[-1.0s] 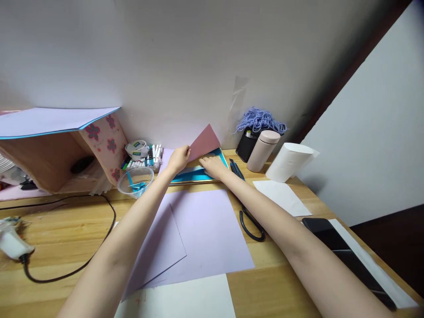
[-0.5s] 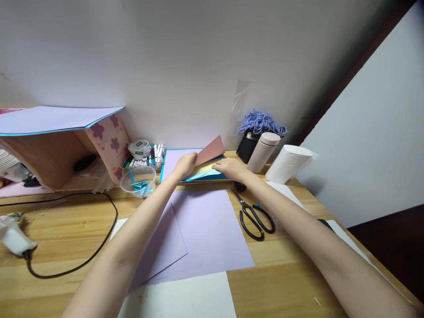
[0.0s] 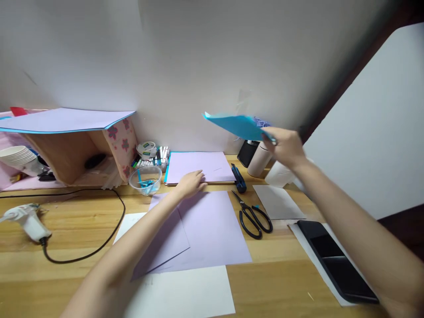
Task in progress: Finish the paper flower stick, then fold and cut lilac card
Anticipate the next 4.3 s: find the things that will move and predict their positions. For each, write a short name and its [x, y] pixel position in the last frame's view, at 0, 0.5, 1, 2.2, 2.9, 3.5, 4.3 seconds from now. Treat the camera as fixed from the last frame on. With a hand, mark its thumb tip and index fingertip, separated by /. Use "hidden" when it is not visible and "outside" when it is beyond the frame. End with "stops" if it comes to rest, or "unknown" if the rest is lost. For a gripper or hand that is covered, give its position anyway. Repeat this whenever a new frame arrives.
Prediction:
lilac rectangular card: [182, 216] [182, 216] [182, 216] [184, 225] [187, 224] [200, 229] [204, 240]
bunch of blue and yellow paper sheets: [238, 126] [195, 171] [192, 176] stops
lilac triangular card piece: [169, 240] [169, 240] [166, 248] [210, 213] stops
left hand: [206, 183]/[203, 179] [155, 221]/[151, 208] [157, 227]/[159, 220] [156, 227]/[153, 215] [154, 234]/[157, 215] [170, 257]/[177, 233] [171, 257]/[172, 223]
right hand: [260, 139]/[253, 136] [207, 187]/[203, 177] [173, 234]/[177, 220] [205, 226]/[201, 220] [201, 226]/[203, 217] [212, 219]/[210, 206] [196, 248]/[179, 243]

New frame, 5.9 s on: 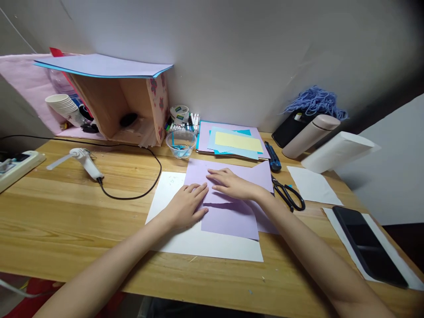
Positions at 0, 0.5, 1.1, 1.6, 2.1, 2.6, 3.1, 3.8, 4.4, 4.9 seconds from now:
lilac rectangular card: [225, 203] [223, 194] [216, 171] [214, 174] [217, 174] [219, 174] [220, 172] [221, 171] [220, 175] [212, 178]
left hand: [208, 210]/[213, 189] [208, 182]/[204, 174] [220, 157]/[219, 160] [230, 154]/[227, 159] [232, 155]/[231, 157] [234, 156]/[229, 159] [232, 155]/[230, 159] [235, 149]/[224, 161] [234, 154]/[224, 162] [224, 159]/[211, 165]
right hand: [214, 188]/[206, 177] [213, 166]/[211, 167] [263, 145]/[255, 137] [255, 147]/[250, 143] [264, 141]/[258, 141] [266, 139]/[259, 139] [270, 138]/[262, 135] [282, 132]/[276, 131] [270, 135]/[265, 135] [263, 132]/[253, 144]

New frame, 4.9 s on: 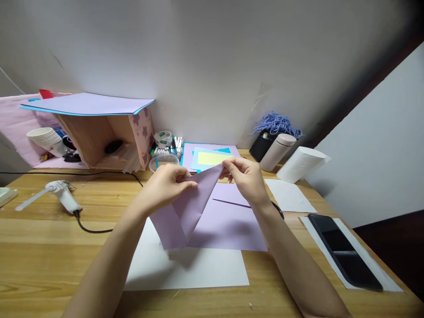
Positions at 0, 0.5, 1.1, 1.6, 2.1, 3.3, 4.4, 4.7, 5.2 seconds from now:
lilac rectangular card: [186, 203] [191, 205] [191, 207] [193, 197] [192, 189] [188, 183] [191, 178] [207, 178] [210, 212]
left hand: [197, 183]/[185, 190] [199, 179]/[189, 188] [196, 175]/[184, 184] [195, 169]/[182, 178] [191, 164]/[179, 174] [188, 162]/[177, 172] [184, 160]/[181, 168] [186, 159]/[177, 140] [210, 189]/[211, 191]
right hand: [225, 159]/[221, 168] [214, 168]/[217, 171] [208, 174]/[208, 181] [204, 178]/[207, 184] [201, 183]/[200, 187] [203, 194]/[206, 196] [208, 185]/[211, 190] [226, 175]/[227, 184] [223, 189]/[220, 200]

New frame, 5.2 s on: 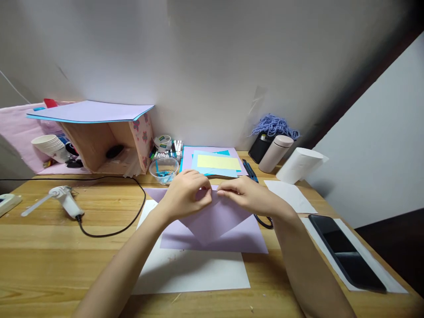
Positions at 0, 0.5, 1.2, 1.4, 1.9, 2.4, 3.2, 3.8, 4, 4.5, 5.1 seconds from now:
lilac rectangular card: [209, 215] [217, 211] [227, 203] [221, 214] [217, 189] [215, 177] [219, 176] stops
black scissors: [264, 220] [264, 220] [264, 220] [264, 220] [268, 208] [272, 199] [246, 217] [244, 217] stops
left hand: [208, 191]/[209, 194] [181, 182]/[181, 187] [167, 166]/[165, 169] [196, 185]/[198, 183] [203, 188]/[197, 193] [203, 179]/[197, 186] [205, 179]/[198, 187] stops
right hand: [221, 192]/[218, 202] [236, 187]/[239, 196] [247, 182]/[245, 190] [236, 190]/[238, 196] [261, 193]/[265, 200] [268, 203]/[274, 205] [246, 211]/[230, 224] [243, 211]/[229, 224] stops

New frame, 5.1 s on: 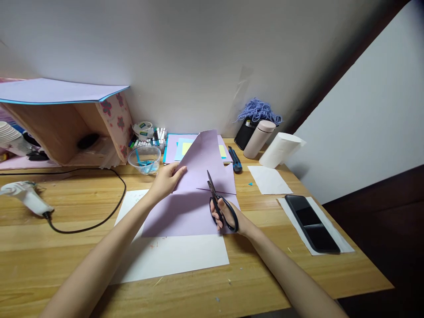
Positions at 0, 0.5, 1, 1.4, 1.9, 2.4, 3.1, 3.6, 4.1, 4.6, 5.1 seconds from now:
lilac rectangular card: [201, 164] [200, 165] [201, 167] [201, 167] [203, 168] [204, 171] [205, 174] [205, 177] [199, 181] [194, 188] [195, 190]
left hand: [186, 168]/[181, 177] [186, 168]/[181, 177] [190, 170]/[185, 178] [190, 171]/[186, 178] [193, 173]/[187, 181] [194, 175]/[188, 184] [196, 178]/[193, 185] [197, 179]/[195, 185] [195, 177]/[194, 185] [194, 174]/[187, 186] [195, 175]/[188, 187]
right hand: [220, 198]/[212, 210] [214, 200]/[212, 209] [217, 198]/[212, 208] [214, 199]/[212, 208] [216, 198]/[212, 207] [219, 196]/[211, 208] [219, 195]/[211, 207] [218, 195]/[212, 207] [215, 198]/[211, 207] [213, 199]/[205, 213] [211, 201]/[207, 213]

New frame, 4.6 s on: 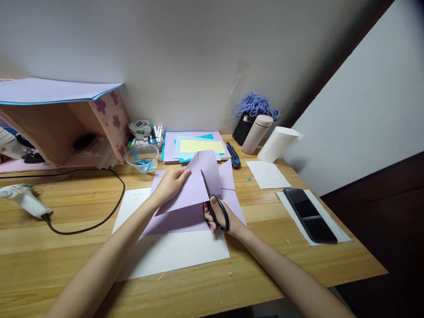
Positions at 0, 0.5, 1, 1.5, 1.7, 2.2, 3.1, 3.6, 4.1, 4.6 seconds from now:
lilac rectangular card: [193, 185] [193, 187] [194, 189] [195, 190] [196, 191] [194, 193] [190, 203] [191, 204] [192, 206] [193, 208]
left hand: [192, 171]/[186, 183] [193, 172]/[187, 184] [193, 173]/[186, 185] [196, 174]/[187, 185] [197, 175]/[189, 187] [197, 175]/[191, 186] [194, 172]/[190, 184] [196, 174]/[191, 187] [198, 176]/[191, 188] [200, 177]/[191, 189]
right hand: [211, 195]/[205, 209] [210, 197]/[206, 209] [209, 198]/[205, 209] [210, 198]/[205, 209] [213, 198]/[206, 208] [210, 199]/[205, 209] [206, 203]/[201, 214] [207, 203]/[200, 217] [206, 201]/[196, 209] [208, 201]/[196, 210]

